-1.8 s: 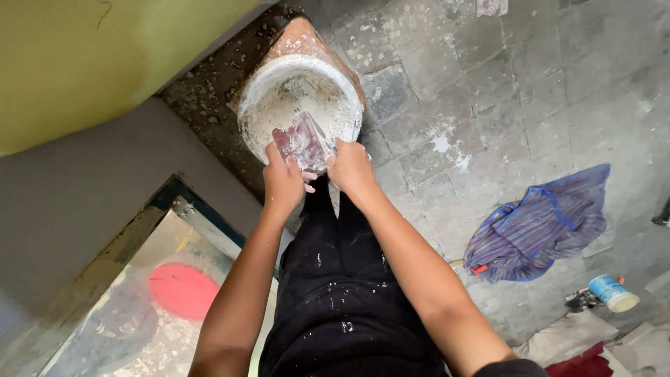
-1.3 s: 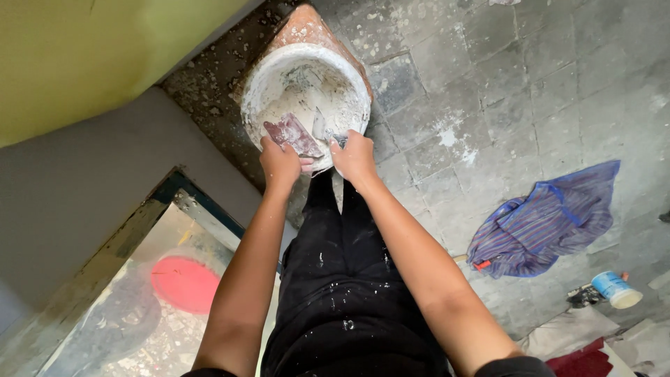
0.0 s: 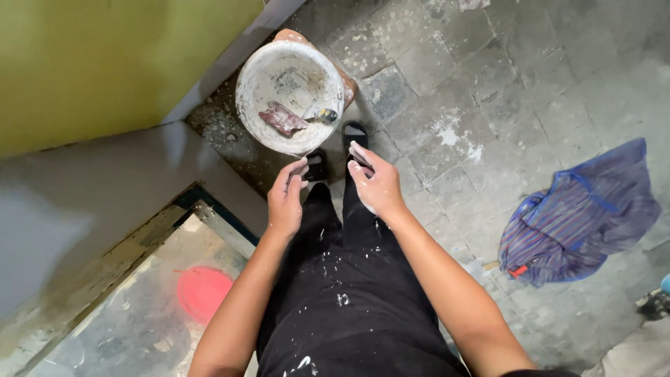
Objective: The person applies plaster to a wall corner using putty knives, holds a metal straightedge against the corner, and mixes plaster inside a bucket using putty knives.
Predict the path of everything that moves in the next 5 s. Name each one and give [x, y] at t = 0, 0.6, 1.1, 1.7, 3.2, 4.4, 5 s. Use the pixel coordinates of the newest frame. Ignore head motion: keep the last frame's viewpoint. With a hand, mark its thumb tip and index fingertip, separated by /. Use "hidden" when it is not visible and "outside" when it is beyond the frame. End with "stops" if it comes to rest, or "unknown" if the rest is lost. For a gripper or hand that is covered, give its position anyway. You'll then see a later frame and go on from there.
left hand: [297, 175]/[304, 161] [315, 239]/[332, 227] [405, 285]/[423, 273] [580, 370]/[587, 334] outside outside outside
right hand: [352, 164]/[354, 144] [379, 253]/[384, 232] [452, 309]/[456, 286] outside/[572, 356] outside outside outside

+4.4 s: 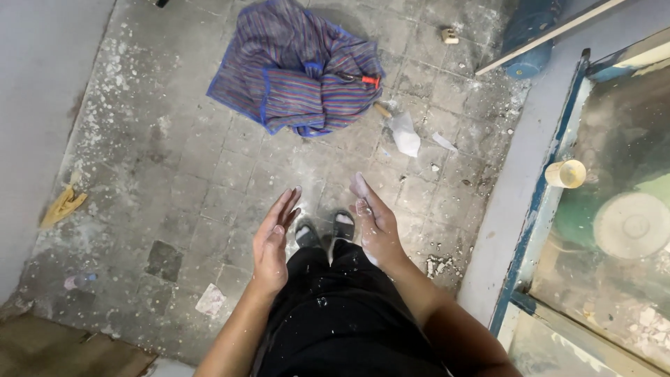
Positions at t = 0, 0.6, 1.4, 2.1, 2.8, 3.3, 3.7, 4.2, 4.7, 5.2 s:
left hand: [281, 226]/[288, 191] [213, 140]/[234, 120] [252, 79]/[272, 67] [366, 23]/[376, 20] outside outside outside outside outside outside
right hand: [358, 203]/[359, 175] [294, 138]/[303, 111] [320, 102]/[336, 86] [412, 54]/[427, 45] outside outside outside outside outside outside

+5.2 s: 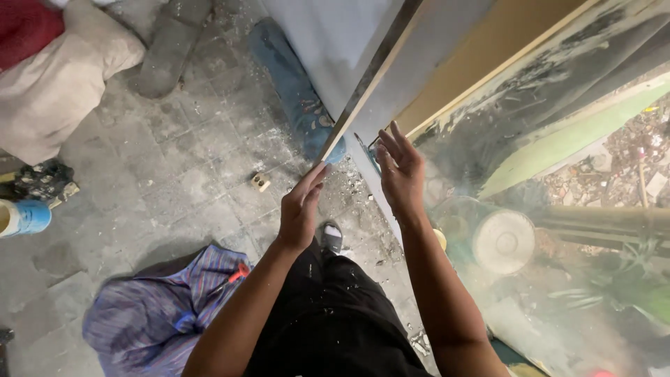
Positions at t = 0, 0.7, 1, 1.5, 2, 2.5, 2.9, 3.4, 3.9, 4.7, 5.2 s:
long metal straightedge: [371, 80] [393, 30] [382, 22] [436, 85] [518, 215] outside outside outside outside outside outside
left hand: [315, 187]/[320, 163] [313, 106]/[315, 84] [308, 99]/[308, 73] [337, 137]/[346, 90] [399, 207]/[414, 196] [463, 321]/[482, 316] outside outside outside outside outside
right hand: [380, 147]/[393, 121] [370, 29]/[395, 25] [359, 33]/[369, 32] [355, 93]/[367, 83] [431, 193]/[446, 186] [506, 332]/[526, 342] outside outside outside outside outside

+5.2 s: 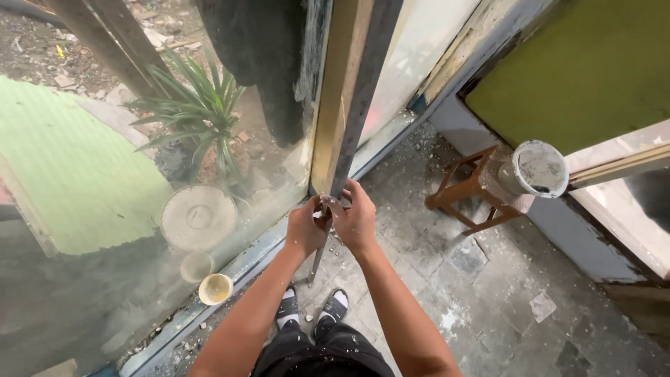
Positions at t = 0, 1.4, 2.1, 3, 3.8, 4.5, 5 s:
long metal straightedge: [351, 126] [319, 133] [321, 139] [321, 139] hidden hidden hidden
left hand: [327, 214]/[326, 198] [331, 232]/[320, 205] [420, 284]/[424, 258] [528, 262]/[531, 241] [592, 170]/[598, 160] [644, 157]/[648, 151] [624, 147]/[621, 141]
right hand: [327, 195]/[337, 176] [351, 214]/[363, 198] [438, 274]/[448, 263] [548, 264]/[555, 256] [607, 188]/[611, 185] [654, 174]/[654, 170] [641, 162]/[639, 161]

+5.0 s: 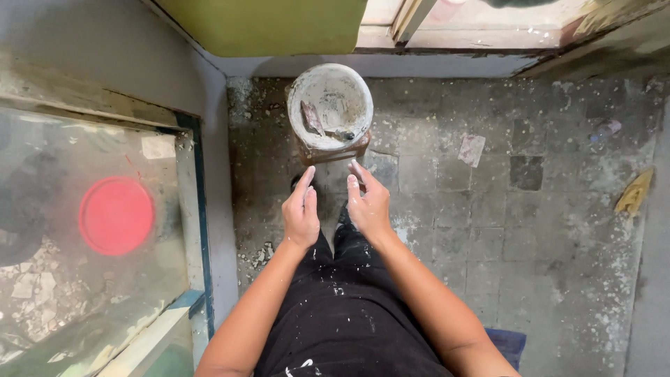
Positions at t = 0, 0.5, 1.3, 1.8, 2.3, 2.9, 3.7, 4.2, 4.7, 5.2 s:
wide maroon scraper blade: [311, 117] [311, 117] [313, 116] [313, 96] [312, 93] [312, 93] [310, 92] [309, 92] [313, 91] [309, 86]
metal putty knife with dark handle: [340, 135] [340, 135] [337, 111] [336, 98] [321, 126] [322, 125] [319, 117] [315, 107] [323, 123] [319, 118]
left hand: [312, 190]/[310, 169] [302, 131]/[300, 124] [310, 113]/[305, 113] [301, 97]/[298, 91] [296, 91]/[294, 84] [295, 93]/[293, 85] [291, 93]/[288, 86] [290, 92]/[287, 85] stops
right hand: [351, 178]/[355, 160] [335, 126]/[343, 117] [348, 121]/[349, 114] [346, 111]/[346, 100] [329, 127]/[327, 126] [332, 125]/[331, 126] [324, 122]/[327, 125] [316, 100]/[328, 100] [328, 120]/[330, 122] [329, 116]/[330, 119]

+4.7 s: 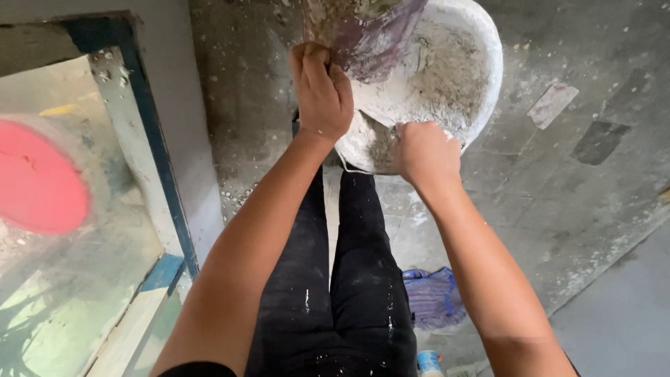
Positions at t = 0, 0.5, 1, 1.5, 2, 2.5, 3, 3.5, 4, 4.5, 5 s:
white plaster bucket: [417, 84] [412, 74] [414, 83] [413, 87] [418, 82] [417, 77] [413, 77] [409, 80] [407, 82] [402, 77] [407, 71]
wide maroon scraper blade: [377, 42] [369, 30] [368, 42] [368, 45] [368, 43] [367, 33] [364, 35] [365, 38] [363, 42] [365, 35] [370, 25]
metal putty knife with dark handle: [383, 121] [378, 109] [392, 108] [394, 111] [390, 84] [398, 90] [390, 99] [394, 116] [382, 113] [379, 127] [385, 149]
left hand: [335, 65]/[331, 53] [331, 59]/[327, 45] [330, 63]/[329, 52] [332, 68]/[328, 55] [329, 66]/[328, 56] [327, 58]/[328, 48] [324, 57]/[324, 48] [329, 61]/[327, 52] [330, 62]/[323, 50] [329, 62]/[323, 46] [333, 55]/[327, 42]
right hand: [400, 135]/[403, 134] [405, 128]/[403, 128] [417, 129]/[403, 108] [412, 131]/[407, 120] [392, 111]/[400, 85] [415, 111]/[410, 94] [419, 122]/[407, 101] [421, 139]/[422, 130] [402, 133]/[406, 132] [399, 141]/[404, 146] [394, 160]/[394, 142]

